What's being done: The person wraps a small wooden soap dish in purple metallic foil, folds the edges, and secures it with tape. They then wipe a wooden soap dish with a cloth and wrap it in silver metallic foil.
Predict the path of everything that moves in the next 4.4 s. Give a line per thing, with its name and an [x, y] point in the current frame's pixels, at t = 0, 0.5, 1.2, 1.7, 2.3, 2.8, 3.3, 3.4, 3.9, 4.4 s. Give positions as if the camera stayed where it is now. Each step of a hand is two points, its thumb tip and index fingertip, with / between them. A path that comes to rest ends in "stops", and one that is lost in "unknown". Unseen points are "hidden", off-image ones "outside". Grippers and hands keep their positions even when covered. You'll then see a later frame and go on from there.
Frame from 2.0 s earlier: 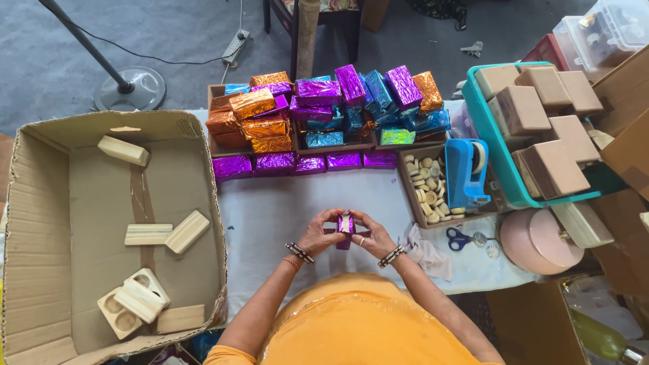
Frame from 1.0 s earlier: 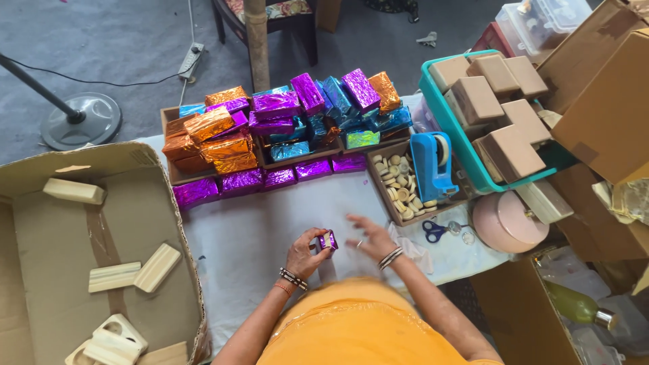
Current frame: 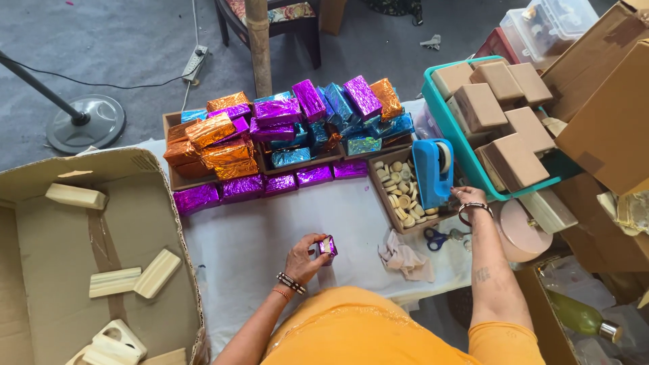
purple foil-wrapped soap dish: [327, 247] [327, 247] [326, 248] [329, 244] [332, 250] [333, 250] [329, 248] [328, 249] [312, 245] [328, 223]
left hand: [327, 255]/[324, 237] [328, 255]/[325, 237] [326, 254]/[324, 236] [331, 246]/[327, 232] [342, 259]/[336, 242] [341, 262]/[332, 231] [336, 256]/[331, 230] [335, 257]/[332, 236] [296, 237]/[294, 230] [292, 233]/[296, 235]
right hand: [452, 188]/[452, 189] [453, 189]/[455, 192] [451, 206]/[453, 208] [438, 217]/[440, 214] [340, 234]/[340, 236] [338, 239]/[343, 237] [332, 246]/[339, 245] [331, 247]/[338, 246] [328, 257]/[333, 238] [345, 226]/[346, 216]

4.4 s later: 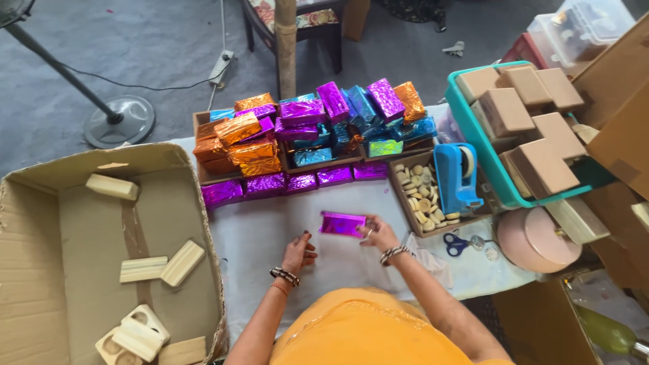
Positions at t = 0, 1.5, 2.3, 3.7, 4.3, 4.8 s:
purple foil-wrapped soap dish: [343, 224] [310, 178] [308, 180] [313, 181] [303, 174] [303, 174]
left hand: [307, 234]/[311, 236] [294, 241]/[298, 242] stops
right hand: [359, 227]/[361, 218] [325, 171]/[328, 174] [319, 173]/[326, 165] [333, 182]/[332, 185] [328, 180]/[332, 171] [377, 251]/[377, 238]

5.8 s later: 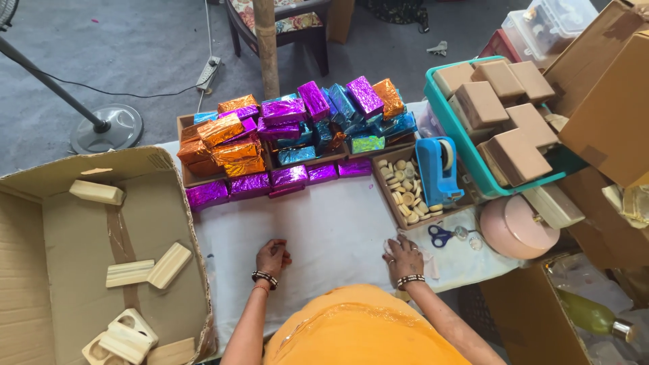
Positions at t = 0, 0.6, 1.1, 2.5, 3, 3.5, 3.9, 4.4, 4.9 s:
pale pink cloth: [418, 260] [418, 260] [418, 260] [418, 260] [398, 242] [362, 236] [362, 240] stops
wooden soap dish: [130, 273] [130, 273] [130, 273] [130, 273] [130, 273] [130, 273] [130, 273] [130, 273] [144, 294]
left hand: [282, 244]/[286, 242] [303, 269]/[297, 259] [307, 274]/[298, 255] [308, 272]/[295, 255] [307, 271]/[294, 254] [311, 271]/[297, 254] [315, 270]/[302, 259] [181, 254]/[155, 244] [185, 262]/[158, 262]
right hand: [386, 257]/[390, 241] [395, 184]/[397, 186] [395, 186]/[392, 178] [403, 177]/[404, 165] [398, 259]/[393, 246] [356, 253]/[351, 236] [356, 263]/[350, 245] stops

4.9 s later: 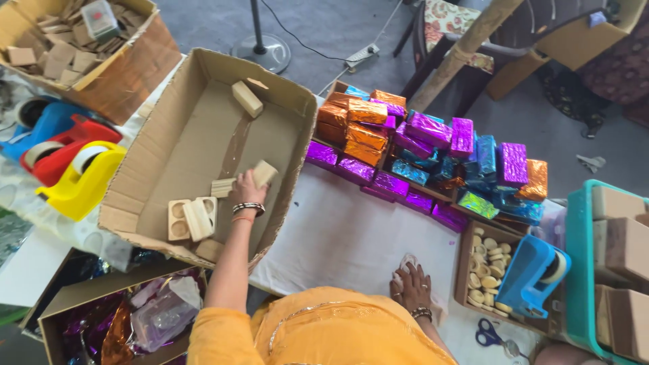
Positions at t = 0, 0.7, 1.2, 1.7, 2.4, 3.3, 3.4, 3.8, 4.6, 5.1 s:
pale pink cloth: [412, 275] [409, 267] [407, 269] [414, 265] [413, 268] [395, 255] [402, 237] [431, 234] [419, 251] [425, 242]
wooden soap dish: [261, 176] [378, 259] [363, 272] [366, 269] [389, 247] [387, 241] [388, 245] [388, 260] [393, 253] [398, 267]
wooden soap dish: [227, 188] [368, 226] [363, 239] [363, 239] [363, 239] hidden hidden hidden hidden hidden
left hand: [268, 185]/[251, 171] [373, 270]/[385, 247] [359, 282]/[371, 261] [368, 283]/[371, 260] [384, 249]/[390, 237] [375, 237]/[389, 242] [388, 245]/[401, 242] [384, 240]/[400, 257] [397, 243]/[391, 232] [401, 249]/[404, 242]
right hand: [393, 283]/[399, 268] [394, 281]/[399, 266] [396, 282]/[400, 268] [406, 283]/[408, 269] [422, 252]/[415, 247] [398, 271]/[393, 265] [401, 256]/[396, 250] [434, 237]/[433, 236] [417, 266]/[419, 246] [432, 235]/[427, 232]

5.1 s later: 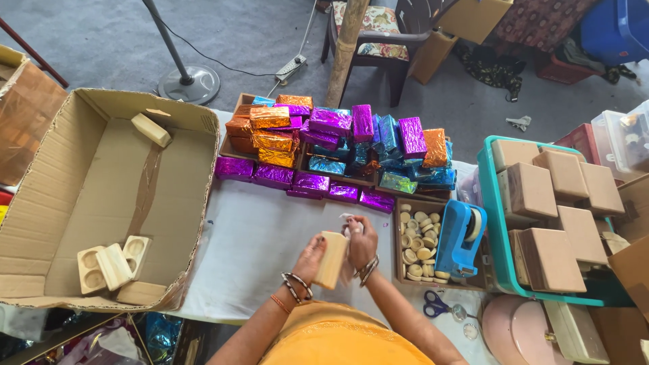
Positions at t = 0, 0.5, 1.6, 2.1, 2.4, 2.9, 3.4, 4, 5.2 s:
pale pink cloth: [351, 229] [334, 235] [349, 246] [329, 226] [350, 219] [319, 236] [329, 230] [352, 226] [327, 251]
wooden soap dish: [331, 260] [339, 270] [331, 252] [333, 264] [341, 256] [330, 265] [325, 248] [327, 246] [330, 269]
left hand: [327, 241]/[333, 234] [329, 243]/[337, 235] [322, 236]/[332, 236] [326, 236]/[329, 229] [353, 258]/[349, 240] [318, 232]/[337, 231] [315, 227]/[329, 224] [325, 231]/[337, 228] [322, 241]/[338, 241]
right hand: [353, 220]/[348, 219] [337, 234]/[335, 233] [356, 228]/[347, 230] [334, 235]/[327, 225] [358, 207]/[352, 207] [315, 240]/[313, 232] [332, 233]/[329, 227] [358, 218]/[350, 220] [325, 238]/[319, 237]

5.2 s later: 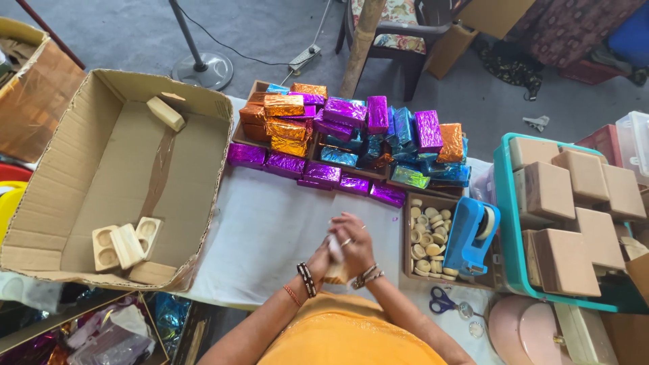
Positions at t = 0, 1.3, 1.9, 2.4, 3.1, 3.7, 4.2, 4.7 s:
pale pink cloth: [336, 245] [359, 218] [360, 216] [354, 216] [346, 219] [345, 224] [331, 233] [341, 265]
wooden soap dish: [337, 264] [332, 254] [339, 246] [341, 251] [339, 254] [339, 260] [337, 266] [320, 225]
left hand: [330, 235]/[345, 236] [332, 234]/[343, 233] [336, 229]/[346, 227] [346, 241]/[347, 229] [334, 232]/[347, 235] [333, 232]/[346, 235] [335, 235]/[349, 234] [306, 212]/[297, 213]
right hand: [334, 233]/[327, 231] [365, 210]/[355, 214] [364, 201]/[355, 207] [352, 207]/[345, 211] [350, 208]/[343, 210] [345, 214]/[338, 219] [334, 229]/[332, 229] [343, 234]/[338, 227]

